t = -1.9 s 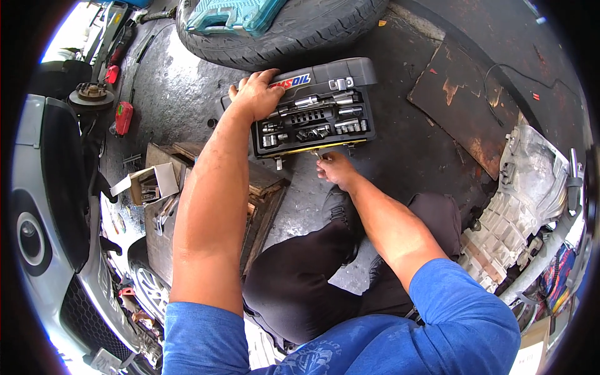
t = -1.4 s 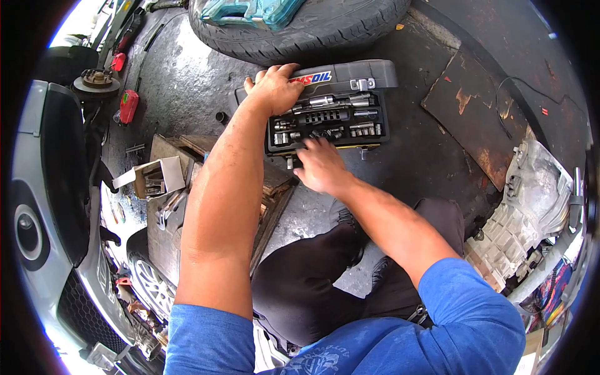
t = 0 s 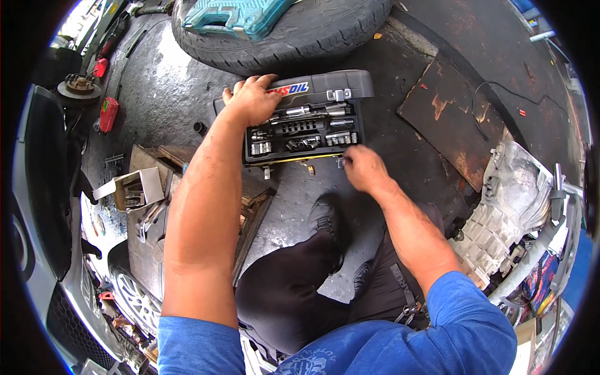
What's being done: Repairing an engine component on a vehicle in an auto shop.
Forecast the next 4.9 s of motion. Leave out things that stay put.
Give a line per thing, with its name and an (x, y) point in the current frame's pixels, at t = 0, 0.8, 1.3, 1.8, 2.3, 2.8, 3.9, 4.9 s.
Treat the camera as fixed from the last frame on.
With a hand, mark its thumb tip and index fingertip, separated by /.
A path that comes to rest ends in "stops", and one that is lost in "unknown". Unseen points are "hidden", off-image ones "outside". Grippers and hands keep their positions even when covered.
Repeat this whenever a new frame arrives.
chrome deep socket: (341, 123) (345, 124) (360, 125) (379, 130) (362, 161) (313, 171) (319, 179) (317, 171)
right hand: (346, 161)/(347, 156) (354, 128)/(354, 123) (367, 122)/(362, 126) (380, 136)/(373, 125) (360, 161)/(364, 166) (305, 174)/(313, 173) (305, 182)/(308, 178) (304, 171)/(307, 173)

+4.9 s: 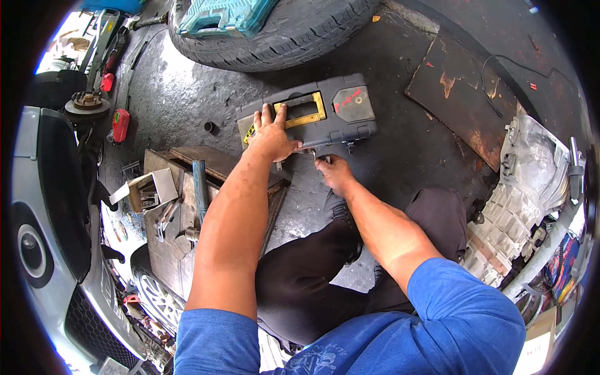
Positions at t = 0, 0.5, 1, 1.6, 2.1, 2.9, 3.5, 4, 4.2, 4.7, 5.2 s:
chrome deep socket: (326, 160) (311, 165) (316, 158) (319, 158) (326, 160) (311, 158) (311, 160) (352, 154) (351, 189) outside outside
right hand: (314, 161)/(317, 163) (316, 156)/(313, 161) (319, 151)/(315, 154) (320, 150)/(314, 150) (324, 152)/(321, 155) (312, 153)/(309, 152) (312, 157)/(309, 156) (353, 154)/(352, 163) (355, 184)/(350, 193) outside outside

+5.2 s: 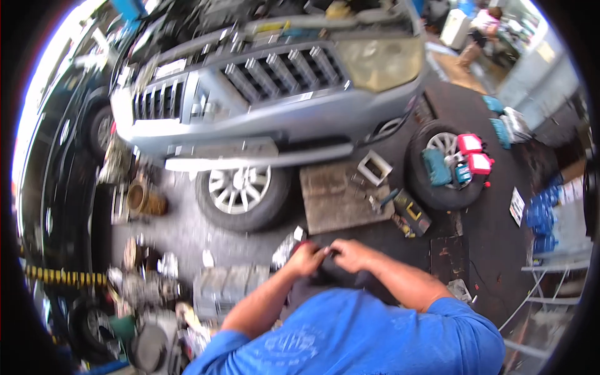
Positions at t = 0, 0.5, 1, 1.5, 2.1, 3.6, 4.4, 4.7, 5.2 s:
chrome deep socket: (331, 251) (325, 192) (327, 57) (290, 17) (289, 14) (279, 22) hidden hidden (281, 24)
left hand: (325, 249)/(319, 256) (312, 210)/(309, 211) (265, 64)/(261, 64) (196, 43)/(189, 46) (213, 49)/(197, 59) (206, 56)/(194, 67) stops
right hand: (332, 259)/(330, 251) (322, 197)/(323, 191) (322, 61)/(323, 59) (286, 21)/(290, 22) (288, 16)/(289, 19) (281, 21)/(281, 23) (283, 21)/(282, 24) (285, 21)/(284, 24) (281, 23)/(281, 24)

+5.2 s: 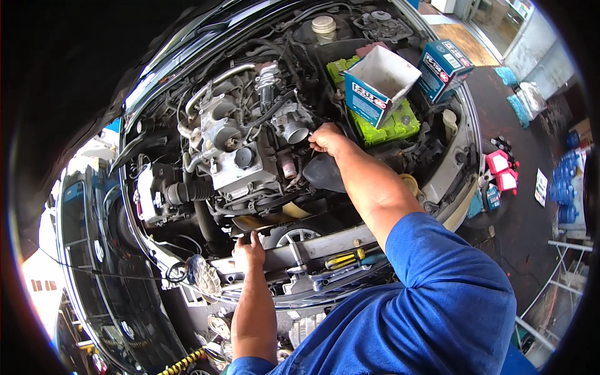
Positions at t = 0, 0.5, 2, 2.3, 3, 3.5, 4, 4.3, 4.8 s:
chrome deep socket: (310, 139) hidden (306, 122) (307, 121) (311, 121) (312, 117) (301, 136) (300, 149) (309, 141)
left hand: (256, 230)/(244, 237) (251, 231)/(245, 237) (257, 229)/(246, 232) (258, 230)/(250, 235) (257, 233)/(247, 239) (259, 230)/(251, 236) (261, 229)/(252, 235) (265, 229)/(257, 234) (267, 230)/(260, 233)
right hand: (310, 137)/(310, 138) (305, 133)/(307, 137) (304, 125)/(311, 123) (306, 120)/(314, 123) (308, 113)/(318, 121) (309, 115)/(319, 121) (304, 134)/(303, 141) (298, 139)/(298, 143) (308, 148)/(312, 147)

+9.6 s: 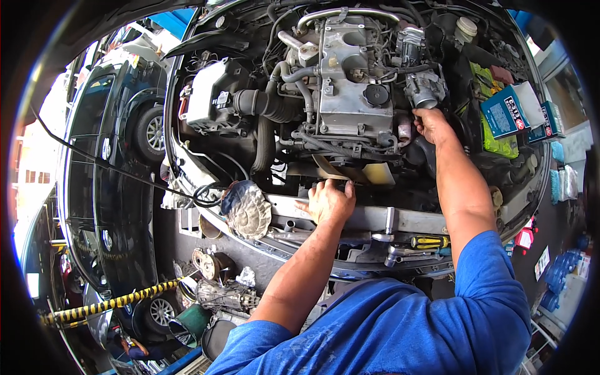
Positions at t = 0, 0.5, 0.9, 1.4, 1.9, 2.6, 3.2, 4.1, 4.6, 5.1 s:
chrome deep socket: hidden hidden (413, 107) (421, 96) (417, 100) (416, 98) (449, 127) (397, 206) (449, 215) (486, 239)
chrome ratchet wrench with socket: (379, 237) (379, 237) (379, 237) (379, 237) (379, 237) (379, 237) (379, 237) (382, 236) (417, 245) (449, 266)
metal extension pipe: (349, 235) (349, 235) (349, 235) (349, 235) (349, 235) (349, 235) (349, 235) (312, 239) (329, 248) (347, 254)
left hand: (351, 184)/(333, 183) (353, 184)/(334, 182) (349, 184)/(331, 181) (350, 184)/(332, 183) (351, 184)/(332, 181) (350, 187)/(331, 184) (351, 178)/(330, 174) (373, 243)/(375, 226) (399, 253)/(397, 235) (412, 260)/(414, 250)
right hand: (412, 109)/(416, 111) (413, 110)/(417, 111) (412, 112)/(414, 114) (417, 98)/(421, 101) (421, 97)/(414, 102) (417, 94)/(413, 105) (451, 127)/(442, 129) (392, 218)/(403, 212) (441, 224)/(449, 229) (479, 247)/(487, 252)

